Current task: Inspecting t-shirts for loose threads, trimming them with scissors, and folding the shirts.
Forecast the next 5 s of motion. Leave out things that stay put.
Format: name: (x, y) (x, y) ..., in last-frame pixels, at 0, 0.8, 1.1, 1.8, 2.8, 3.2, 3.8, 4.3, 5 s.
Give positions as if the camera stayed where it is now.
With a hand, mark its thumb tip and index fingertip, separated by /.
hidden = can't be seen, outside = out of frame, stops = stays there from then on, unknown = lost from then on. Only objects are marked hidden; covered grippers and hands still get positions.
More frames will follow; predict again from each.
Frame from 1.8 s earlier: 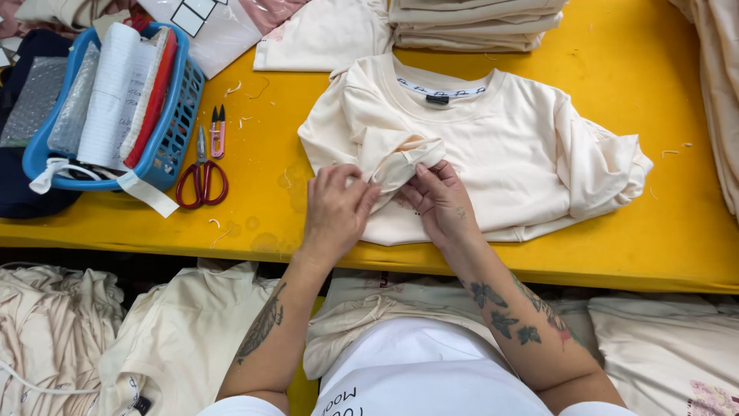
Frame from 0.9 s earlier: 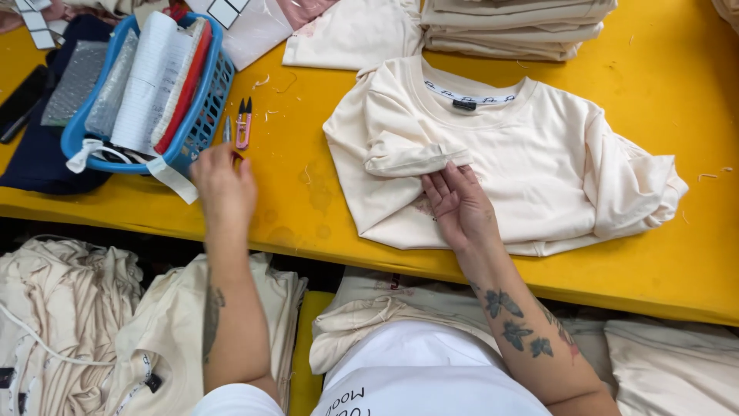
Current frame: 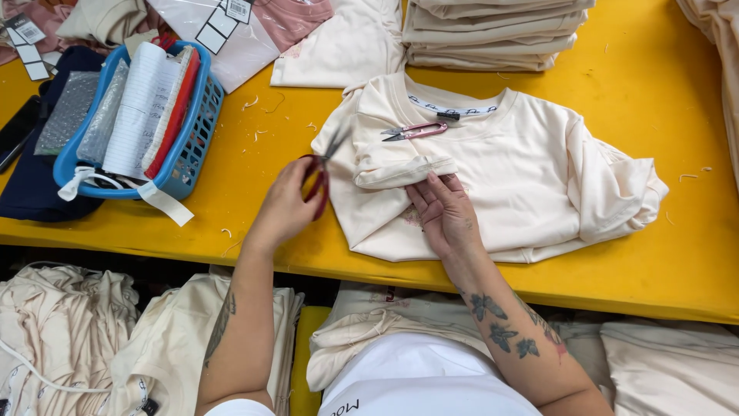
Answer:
red-handled scissors: (322, 168) (384, 176) (388, 178) (375, 142) (368, 147) stops
left hand: (319, 194)/(313, 160) (354, 199)/(375, 162) (360, 201)/(381, 163) (366, 157)/(364, 142) (340, 117)/(333, 119) (341, 115)/(330, 117) (340, 111)/(329, 115) stops

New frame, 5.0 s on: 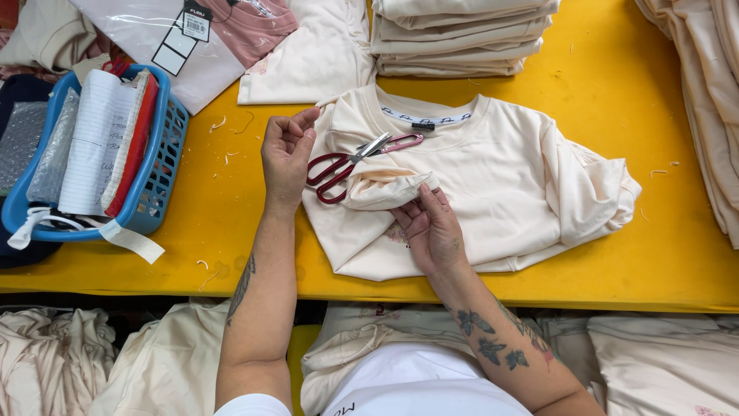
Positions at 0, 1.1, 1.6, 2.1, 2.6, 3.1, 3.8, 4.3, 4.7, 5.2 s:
red-handled scissors: (345, 165) (345, 165) (345, 165) (345, 165) (345, 165) (345, 165) (336, 185) (357, 211) stops
left hand: (312, 130)/(299, 136) (307, 127)/(293, 132) (296, 122)/(301, 103) (279, 121)/(308, 118) (257, 119)/(285, 119) (117, 145)/(85, 109) (338, 207)/(333, 179) (338, 235)/(347, 195) (338, 237)/(348, 199) (337, 238)/(347, 202)
right hand: (425, 185)/(419, 182) (423, 185)/(418, 181) (423, 185)/(419, 182) (424, 186)/(419, 182) (423, 185)/(419, 181) (409, 195)/(414, 179) (414, 190)/(419, 183) (408, 194)/(414, 181) (404, 195)/(410, 180) (400, 199)/(408, 182)

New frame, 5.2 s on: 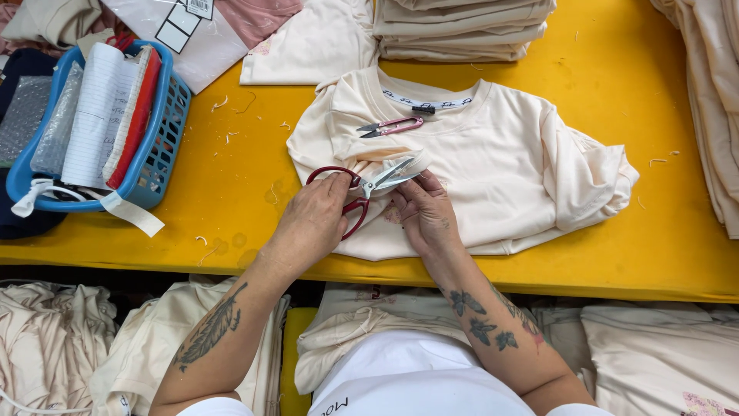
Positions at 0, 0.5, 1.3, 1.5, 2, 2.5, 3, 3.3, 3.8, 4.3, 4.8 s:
red-handled scissors: (360, 192) (355, 196) (349, 198) (348, 199) (347, 200) (342, 202) (341, 202) (338, 206) (327, 216) (371, 243) (322, 198)
left hand: (338, 216)/(348, 180) (331, 221)/(342, 191) (327, 221)/(338, 185) (326, 223)/(338, 186) (322, 224)/(335, 194) (319, 227)/(330, 191) (319, 225)/(330, 194) (314, 232)/(325, 203) (327, 239)/(318, 206) (361, 241)/(363, 226) (329, 208)/(315, 195)
right hand: (402, 178)/(409, 161) (398, 178)/(406, 162) (393, 180)/(399, 163) (393, 179)/(399, 161) (391, 180)/(396, 162) (386, 184)/(393, 163) (379, 188)/(387, 164) (403, 174)/(396, 163) (376, 195)/(374, 177) (360, 185)/(370, 140) (412, 147)/(398, 149)

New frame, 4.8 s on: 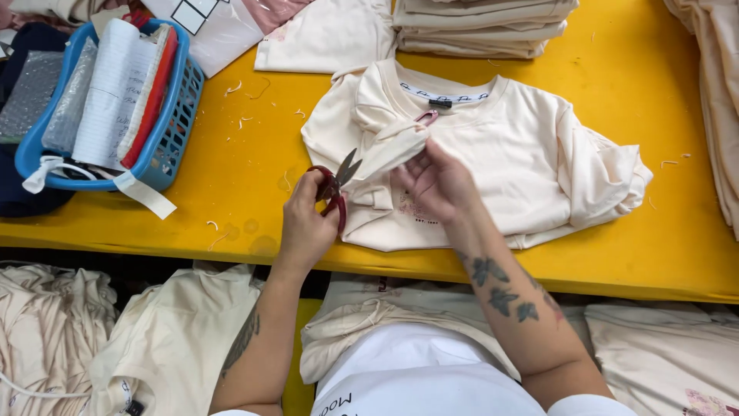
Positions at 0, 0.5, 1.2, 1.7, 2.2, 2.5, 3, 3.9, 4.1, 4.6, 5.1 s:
cream FUBU t-shirt: (469, 161) (470, 158) (467, 159) (467, 158) (467, 157) (468, 158) (468, 158) (407, 174) (349, 125) (412, 165) (451, 172)
red-handled scissors: (333, 188) (318, 216) (321, 214) (325, 209) (289, 195) (323, 207) (328, 208) (236, 184) stops
pink thread snips: (425, 119) (425, 119) (425, 119) (425, 119) (425, 119) (425, 119) (425, 119) hidden hidden (360, 53) (352, 59)
left hand: (342, 198)/(329, 184) (315, 238)/(315, 214) (311, 238)/(311, 204) (314, 233)/(316, 200) (287, 223)/(277, 187) (309, 234)/(312, 197) (317, 232)/(319, 198) (373, 132)/(365, 105) (408, 124)/(407, 107) (356, 72)/(355, 67) (322, 38)/(298, 28)
right hand: (427, 140)/(413, 141) (368, 192)/(373, 173) (364, 192)/(369, 176) (363, 192)/(367, 177) (377, 177)/(377, 164) (373, 185)/(374, 172) (366, 189)/(367, 175) (426, 143)/(425, 140) unknown

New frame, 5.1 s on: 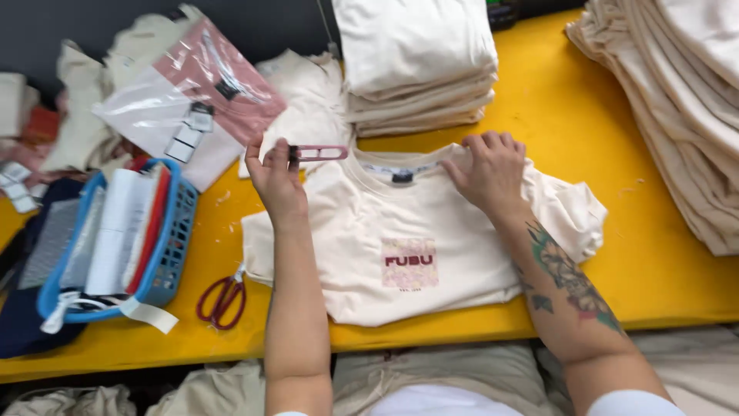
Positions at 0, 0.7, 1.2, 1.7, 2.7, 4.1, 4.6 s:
pink thread snips: (312, 153) (416, 188) (389, 232) (389, 167) (359, 173) (391, 168) (389, 166)
left hand: (284, 139)/(263, 135) (428, 203)/(424, 185) (390, 230)/(382, 214) (396, 176)/(387, 140) (390, 171)/(382, 143) (394, 177)/(395, 151) (387, 173)/(389, 150)
right hand: (447, 163)/(466, 155) (449, 168)/(452, 177) (453, 134)/(446, 122) (417, 158)/(415, 139) (430, 160)/(419, 159) (417, 164)/(408, 157) (413, 167)/(404, 159)

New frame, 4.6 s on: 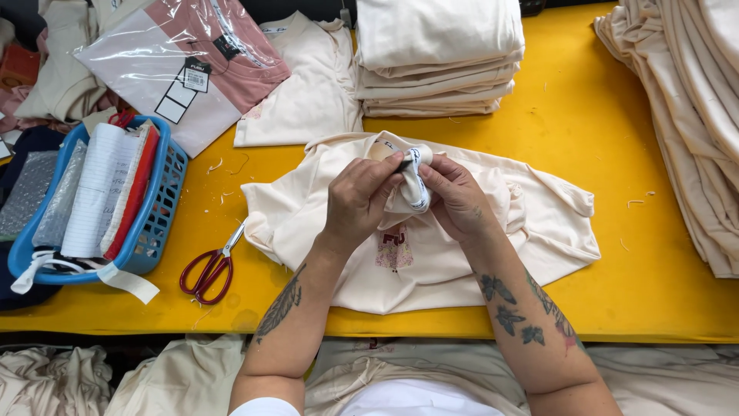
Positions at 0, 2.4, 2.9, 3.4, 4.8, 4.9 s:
cream FUBU t-shirt: (418, 233) (475, 184) (434, 154) (388, 182) (412, 166) (414, 169)
pink thread snips: (400, 165) hidden (203, 187) stops
left hand: (397, 173)/(401, 149) (195, 90)/(196, 80) (343, 223)/(344, 216) (182, 184)/(182, 181) (231, 208)/(245, 197) (226, 210)/(245, 196)
right hand: (422, 165)/(413, 157) (662, 76)/(679, 65) (614, 184)/(607, 161) (622, 164)/(613, 159) (607, 181)/(630, 169) (608, 179)/(637, 170)

